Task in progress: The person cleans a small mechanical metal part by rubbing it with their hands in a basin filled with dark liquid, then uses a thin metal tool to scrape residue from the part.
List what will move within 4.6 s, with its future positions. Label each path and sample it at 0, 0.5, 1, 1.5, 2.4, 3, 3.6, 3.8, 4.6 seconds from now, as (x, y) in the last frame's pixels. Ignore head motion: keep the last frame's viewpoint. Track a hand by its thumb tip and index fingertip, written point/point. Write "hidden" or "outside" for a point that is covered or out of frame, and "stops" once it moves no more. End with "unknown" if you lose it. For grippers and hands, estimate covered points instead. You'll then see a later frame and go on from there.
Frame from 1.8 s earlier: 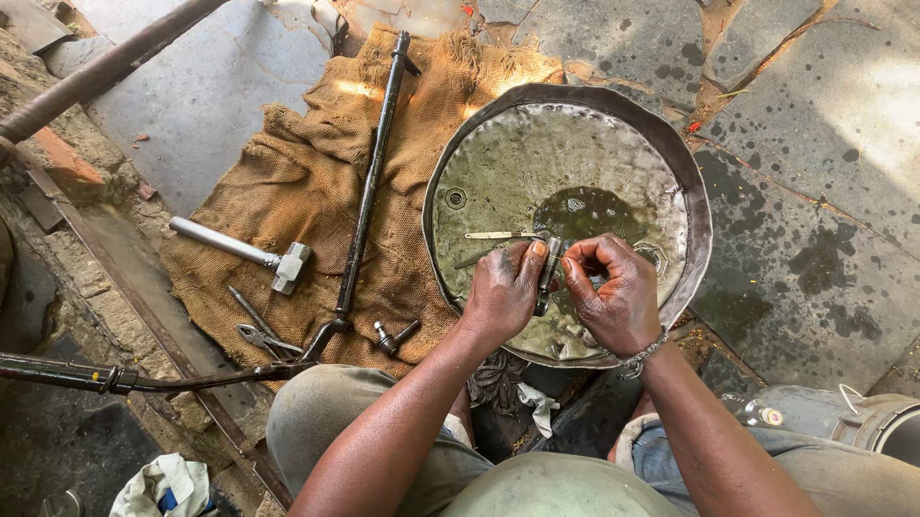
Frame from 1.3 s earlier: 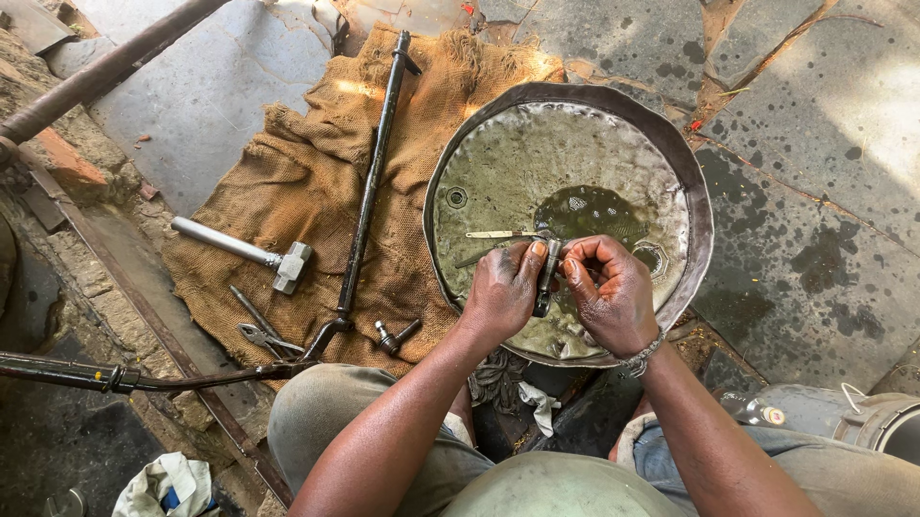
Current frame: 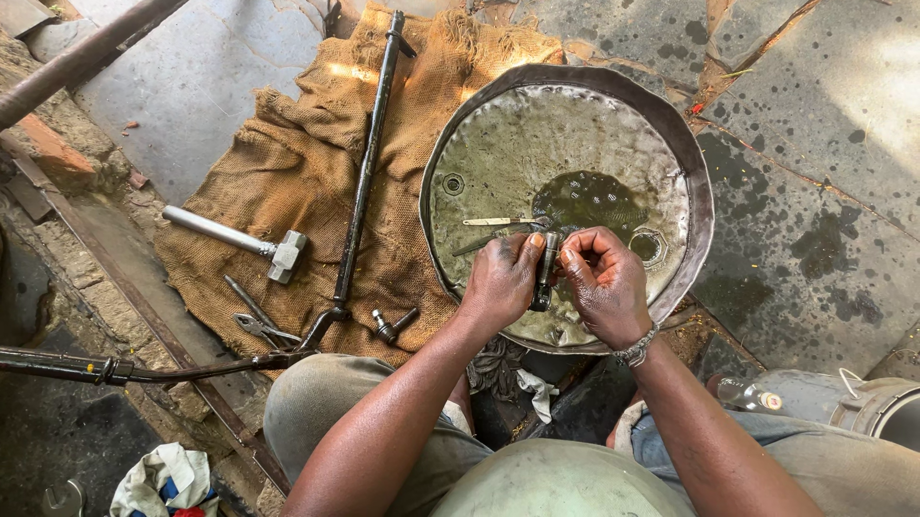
left hand: (539, 236)/(534, 257) (540, 238)/(536, 259) (539, 245)/(543, 269) (539, 245)/(545, 270) (536, 245)/(548, 261) (537, 256)/(551, 269) (534, 260)/(550, 275) (532, 258)/(546, 274) (523, 265)/(542, 277)

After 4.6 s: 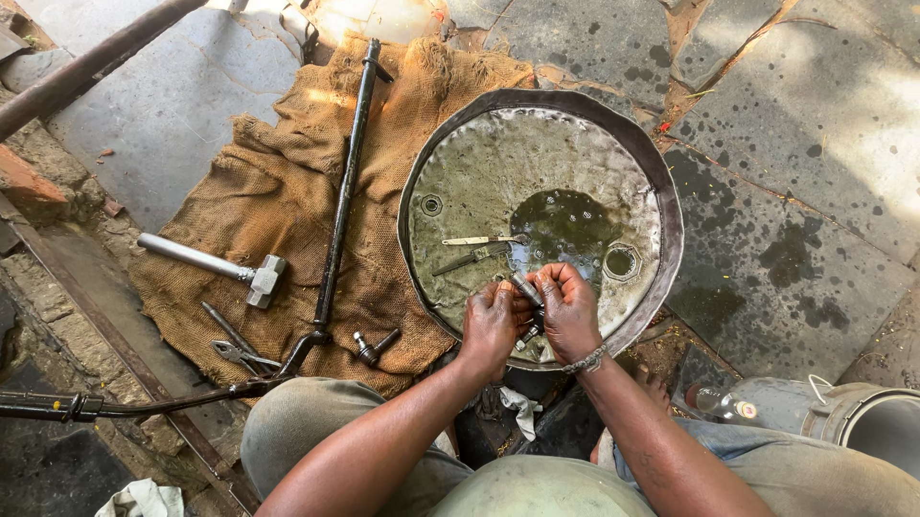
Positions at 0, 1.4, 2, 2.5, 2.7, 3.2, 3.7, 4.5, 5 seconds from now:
metal ball joint with threaded stud: (533, 304) (529, 306) (529, 304) (535, 304) (537, 302) (529, 300) (520, 300) (486, 251) (424, 220)
small dark oily rag: hidden hidden hidden hidden (573, 339) (573, 339) (561, 344) (546, 351) (540, 358)
left hand: (506, 285)/(525, 296) (509, 289)/(521, 303) (534, 306)/(524, 300) (538, 302)/(532, 295) (539, 300)/(533, 292) (522, 291)/(531, 282) (511, 288)/(529, 280) (481, 244)/(486, 233) (414, 212)/(413, 194)
right hand: (539, 275)/(535, 275) (535, 278)/(531, 281) (536, 280)/(533, 282) (546, 274)/(543, 276) (572, 269)/(570, 268) (598, 280)/(596, 284) (532, 341)/(540, 323) (543, 357)/(555, 343) (548, 349)/(550, 349)

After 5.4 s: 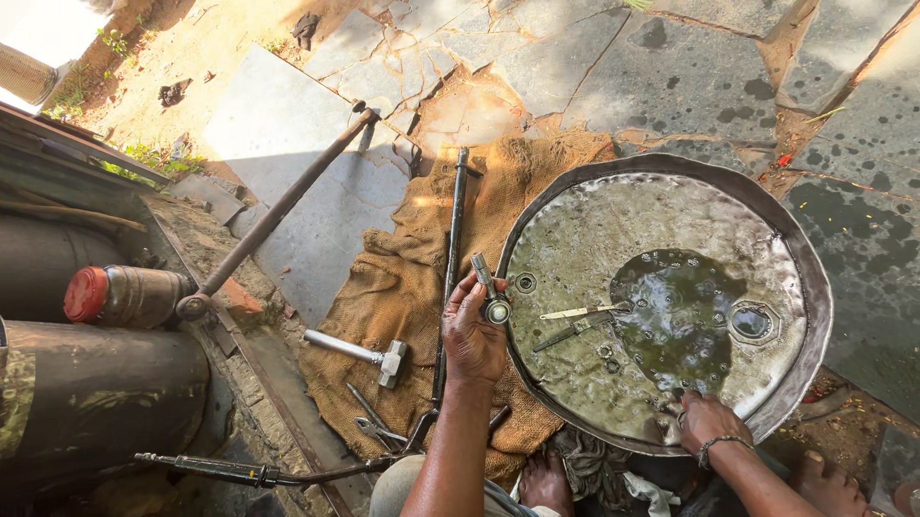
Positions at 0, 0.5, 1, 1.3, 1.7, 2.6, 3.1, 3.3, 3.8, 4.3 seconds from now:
metal ball joint with threaded stud: (490, 293) (492, 300) (488, 303) (489, 309) (495, 314) (525, 314) (605, 339) (606, 327) (632, 325) (644, 341)
small dark oily rag: (667, 418) (664, 421) (662, 419) (663, 420) (665, 422) (665, 413) (688, 282) (662, 314) (652, 334) (657, 343)
left hand: (478, 288)/(479, 271) (477, 293)/(483, 278) (471, 292)/(491, 280) (472, 294)/(496, 283) (481, 297)/(505, 294) (509, 295)/(533, 306) (609, 342)/(605, 328) (616, 334)/(614, 315) (645, 346)/(628, 311) (640, 365)/(634, 329)
right hand: (696, 415)/(692, 407) (695, 420)/(688, 408) (693, 420)/(683, 408) (692, 421)/(686, 412) (696, 423)/(690, 414) (694, 421)/(687, 403) (698, 304)/(691, 264) (671, 358)/(652, 329) (635, 308)/(629, 294) (677, 301)/(673, 304)

